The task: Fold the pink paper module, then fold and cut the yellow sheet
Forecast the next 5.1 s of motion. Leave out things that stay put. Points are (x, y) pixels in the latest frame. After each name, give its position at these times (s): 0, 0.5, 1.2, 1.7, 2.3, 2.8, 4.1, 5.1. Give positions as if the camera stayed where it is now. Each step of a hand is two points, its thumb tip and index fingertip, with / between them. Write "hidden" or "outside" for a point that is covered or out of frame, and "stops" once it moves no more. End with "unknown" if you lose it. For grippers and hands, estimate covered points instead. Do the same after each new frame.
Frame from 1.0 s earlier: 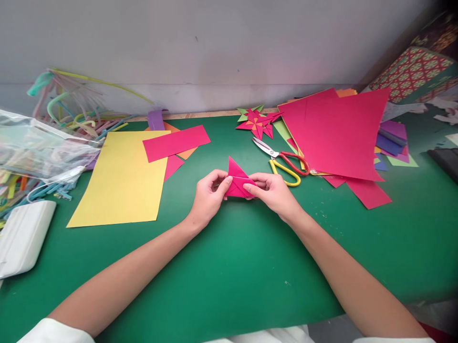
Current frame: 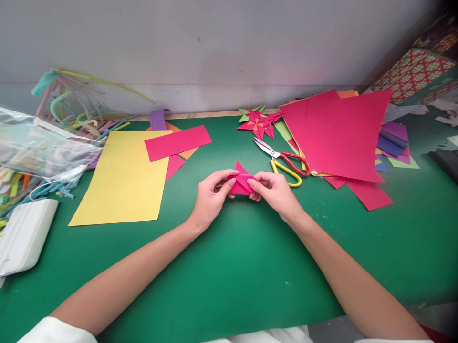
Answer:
folded pink paper module: (241, 181) (243, 182) (243, 186) (242, 186) (241, 189) (240, 189) (245, 184) (250, 187)
left hand: (236, 181)/(240, 173) (234, 176)/(233, 171) (240, 182)/(237, 182) (236, 180)/(233, 175) (240, 184)/(239, 190) (239, 184)/(232, 195) (246, 190)/(243, 183) (243, 187)/(243, 181)
right hand: (247, 180)/(250, 188) (246, 182)/(243, 182) (245, 181)/(242, 185) (245, 183)/(242, 184) (241, 186)/(239, 191) (241, 188)/(242, 194) (248, 181)/(247, 190) (242, 187)/(241, 183)

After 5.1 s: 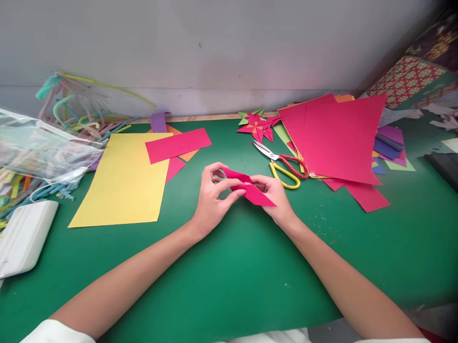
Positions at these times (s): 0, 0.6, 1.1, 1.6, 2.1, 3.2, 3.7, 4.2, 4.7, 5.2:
folded pink paper module: (249, 189) (251, 191) (250, 188) (246, 184) (239, 177) (245, 181) (238, 182) (237, 181) (243, 186) (244, 187)
left hand: (242, 189)/(243, 183) (253, 206)/(257, 200) (252, 207)/(252, 207) (237, 185)/(239, 189) (230, 177)/(229, 182) (242, 187)/(243, 185) (234, 184)/(239, 182) (236, 180)/(238, 182) (228, 176)/(243, 183) (241, 186)/(240, 188)
right hand: (242, 189)/(241, 185) (247, 181)/(248, 186) (248, 180)/(252, 177) (249, 180)/(253, 177) (247, 181)/(247, 177) (249, 179)/(250, 177) (243, 184)/(244, 180) (243, 182)/(247, 185) (252, 180)/(246, 180) (244, 182)/(245, 188)

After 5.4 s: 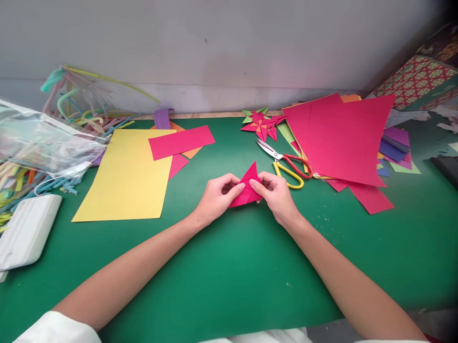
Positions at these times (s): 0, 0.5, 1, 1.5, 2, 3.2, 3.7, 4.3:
folded pink paper module: (247, 189) (244, 189) (246, 193) (252, 196) (251, 195) (233, 190) (242, 190) (246, 193)
left hand: (246, 186)/(243, 190) (241, 181)/(241, 175) (243, 184)/(246, 175) (245, 185)/(248, 184) (245, 187)/(244, 181) (235, 175)/(232, 166) (236, 175)/(239, 163) (244, 184)/(244, 173)
right hand: (250, 180)/(252, 188) (251, 178)/(250, 182) (252, 181)/(247, 177) (253, 180)/(247, 180) (253, 179)/(247, 180) (242, 186)/(239, 176) (251, 181)/(251, 175) (253, 180)/(244, 177)

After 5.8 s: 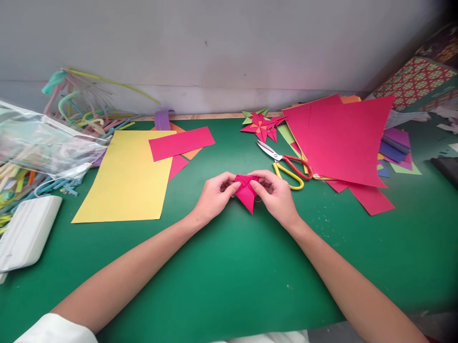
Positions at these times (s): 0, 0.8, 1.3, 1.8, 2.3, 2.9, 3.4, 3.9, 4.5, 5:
folded pink paper module: (246, 191) (242, 196) (242, 198) (240, 199) (246, 197) (252, 200) (257, 201) (240, 169) (248, 178) (237, 188)
left hand: (243, 183)/(241, 186) (242, 183)/(242, 188) (244, 185)/(239, 192) (242, 184)/(241, 188) (245, 187)/(241, 194) (248, 189)/(246, 192) (249, 190)/(249, 190) (237, 175)/(231, 174) (241, 185)/(241, 179) (242, 188)/(237, 186)
right hand: (251, 181)/(248, 178) (250, 182)/(248, 187) (248, 185)/(242, 184) (246, 186)/(241, 184) (252, 183)/(244, 177) (252, 183)/(249, 185) (252, 186)/(249, 187) (251, 187)/(251, 169) (254, 182)/(252, 178) (253, 194)/(251, 191)

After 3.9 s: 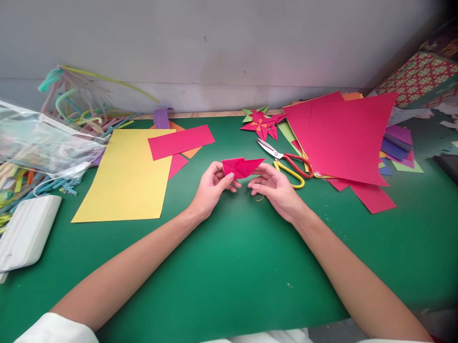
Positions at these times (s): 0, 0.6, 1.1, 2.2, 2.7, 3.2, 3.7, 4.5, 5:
folded pink paper module: (240, 168) (248, 177) (237, 186) (246, 178) stops
left hand: (237, 173)/(231, 172) (242, 183)/(241, 177) (242, 186)/(237, 184) (246, 184)/(241, 178) (244, 186)/(241, 178) (245, 185)/(242, 178) (244, 184)/(240, 177) (246, 186)/(246, 179) (248, 187)/(246, 179)
right hand: (251, 186)/(251, 167) (254, 180)/(252, 177) (254, 193)/(252, 190) (251, 185)/(260, 191) (251, 186)/(259, 190) (250, 184)/(259, 170) (247, 184)/(249, 171) (247, 184)/(251, 189) (248, 182)/(250, 186)

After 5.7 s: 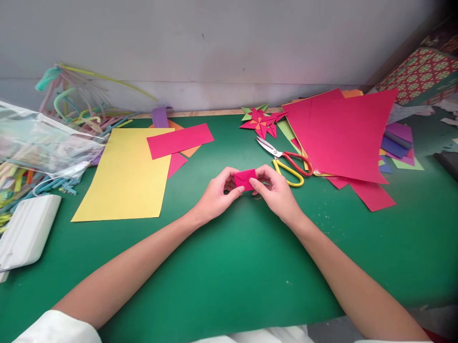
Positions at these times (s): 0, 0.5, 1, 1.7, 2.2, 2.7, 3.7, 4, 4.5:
folded pink paper module: (245, 179) (241, 183) (248, 191) (245, 175) (243, 178) (242, 179) (245, 179) (245, 179) (246, 188)
left hand: (248, 188)/(244, 180) (244, 182)/(244, 185) (248, 188)/(248, 189) (243, 178)/(242, 183) (242, 178)/(240, 183) (242, 177)/(233, 185) (244, 180)/(242, 191) (244, 181)/(238, 191) (245, 185)/(238, 196)
right hand: (248, 180)/(252, 183) (246, 182)/(248, 188) (250, 178)/(249, 184) (250, 177)/(247, 185) (243, 185)/(243, 187) (241, 185)/(241, 188) (244, 182)/(242, 190) (244, 181)/(238, 187) (247, 180)/(246, 189)

